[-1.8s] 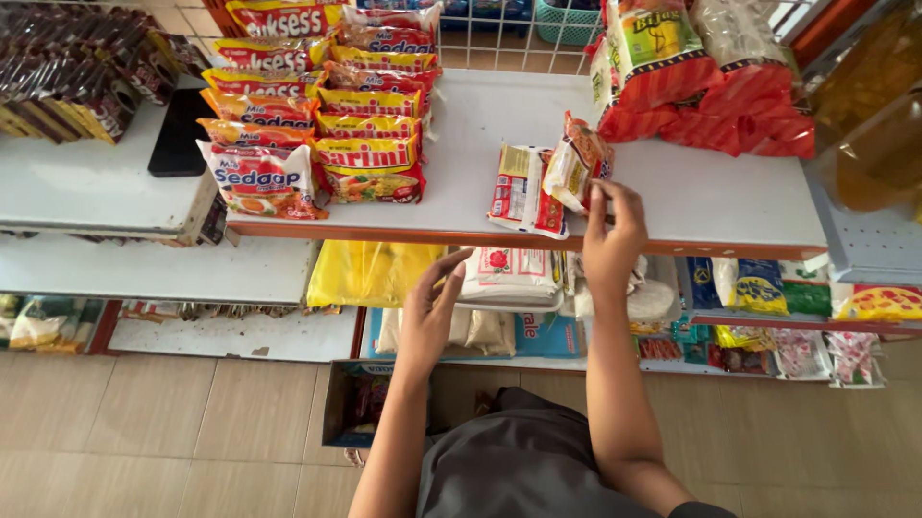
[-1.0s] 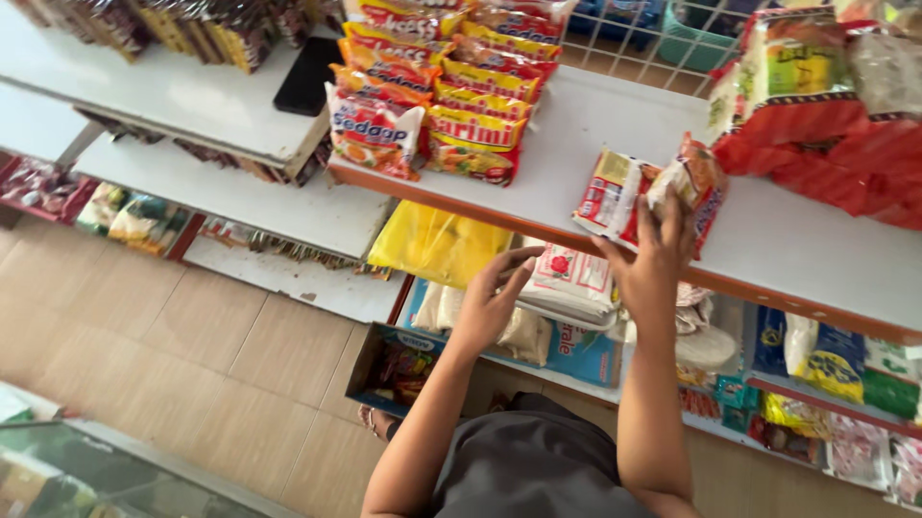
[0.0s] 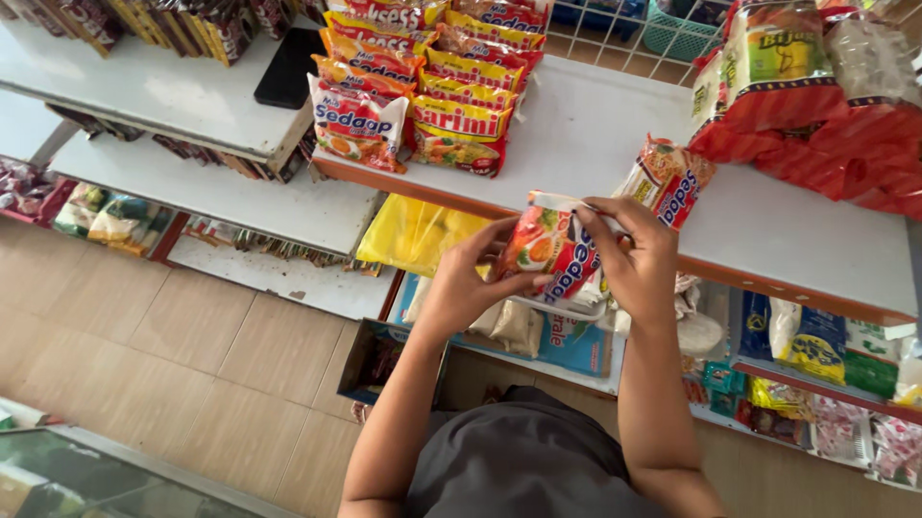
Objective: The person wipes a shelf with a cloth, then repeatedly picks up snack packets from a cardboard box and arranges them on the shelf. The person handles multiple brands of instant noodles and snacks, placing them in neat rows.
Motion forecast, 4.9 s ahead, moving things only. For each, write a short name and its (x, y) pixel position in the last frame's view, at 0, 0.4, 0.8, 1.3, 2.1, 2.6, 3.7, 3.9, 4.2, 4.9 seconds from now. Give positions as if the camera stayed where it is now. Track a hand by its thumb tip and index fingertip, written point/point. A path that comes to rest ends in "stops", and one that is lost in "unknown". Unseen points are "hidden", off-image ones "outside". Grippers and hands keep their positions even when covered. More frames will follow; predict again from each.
white and red Sedaap noodle packet: (555, 252) (495, 213) (492, 148) (448, 154) (443, 146) (447, 148) (448, 159) stops
orange and red Sedaap noodle packet: (663, 183) (663, 183) (663, 183) (663, 183) (663, 183) (663, 183) (671, 181) (626, 186) (568, 231) (575, 237)
left hand: (542, 278)/(516, 214) (490, 239)/(473, 211) (443, 226)/(440, 204) (429, 231)/(416, 200) (475, 208)/(447, 152) (479, 211)/(444, 152) (511, 267)/(498, 224) (508, 269)/(491, 225) (490, 258)/(478, 217) (532, 248)/(519, 223)
right hand: (586, 213)/(587, 205) (534, 264)/(549, 198) (514, 183)/(538, 142) (463, 168)/(492, 122) (470, 155)/(477, 126) (479, 190)/(505, 134) (640, 216)/(696, 181) (626, 222)/(653, 195) (598, 268)/(613, 235) (582, 263)/(595, 234)

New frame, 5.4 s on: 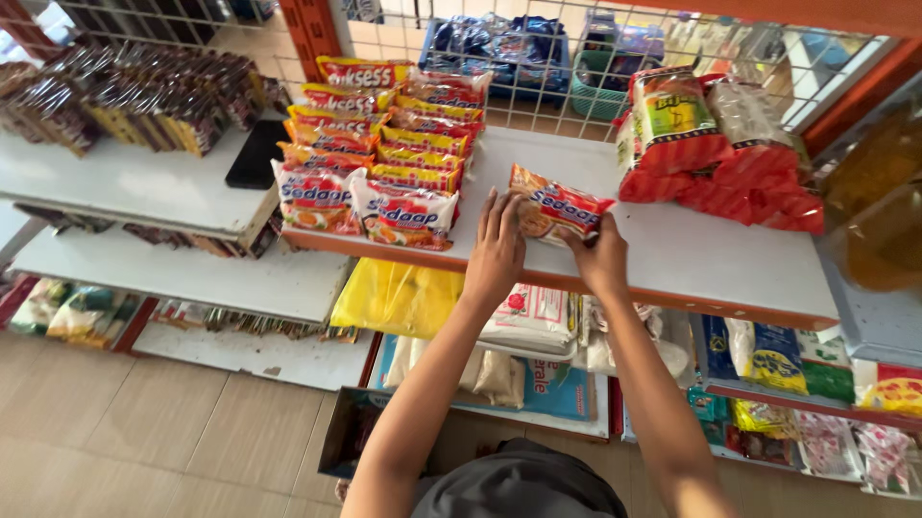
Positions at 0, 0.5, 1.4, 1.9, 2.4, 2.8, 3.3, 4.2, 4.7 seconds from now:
orange and red Sedaap noodle packet: (558, 207) (529, 134) (524, 106) (523, 119) (523, 119) hidden hidden hidden hidden
left hand: (517, 233)/(515, 195) (516, 231)/(514, 200) (517, 232)/(511, 204) (510, 235)/(495, 196) (468, 374)/(451, 335) (356, 506)/(328, 481) (371, 496)/(357, 469) (374, 474)/(340, 473) (349, 482)/(331, 455)
right hand: (560, 229)/(585, 220) (545, 155)/(580, 125) (513, 163)/(524, 129) (513, 201)/(512, 162) (478, 358)/(479, 324) (383, 468)/(379, 438) (395, 457)/(387, 435) (420, 442)/(402, 421) (400, 434)/(383, 423)

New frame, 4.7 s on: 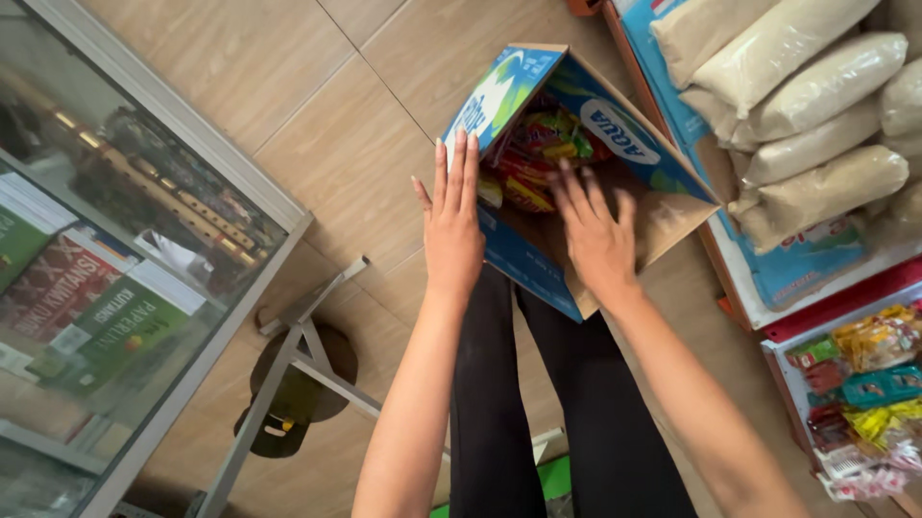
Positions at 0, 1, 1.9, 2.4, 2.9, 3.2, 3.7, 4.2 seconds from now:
green and yellow Sedaap noodle packets: (555, 138) (527, 125) (556, 226) (488, 321) (412, 303) (396, 298) (376, 294) (343, 269)
red and cream Sedaap noodle packet: hidden hidden hidden (497, 189) (494, 184) (506, 221) (518, 322) (423, 291)
left hand: (456, 216)/(471, 141) (449, 212)/(453, 149) (465, 210)/(444, 152) (490, 354)/(442, 286) (417, 331)/(368, 298) (413, 313)/(362, 284) (409, 311)/(350, 276) (400, 323)/(333, 276)
right hand: (579, 208)/(581, 168) (523, 169)/(552, 120) (559, 258)/(584, 222) (523, 338)/(513, 286) (488, 200)/(504, 155) (525, 228)/(528, 218) (591, 297)/(599, 260) (450, 260)/(466, 228)

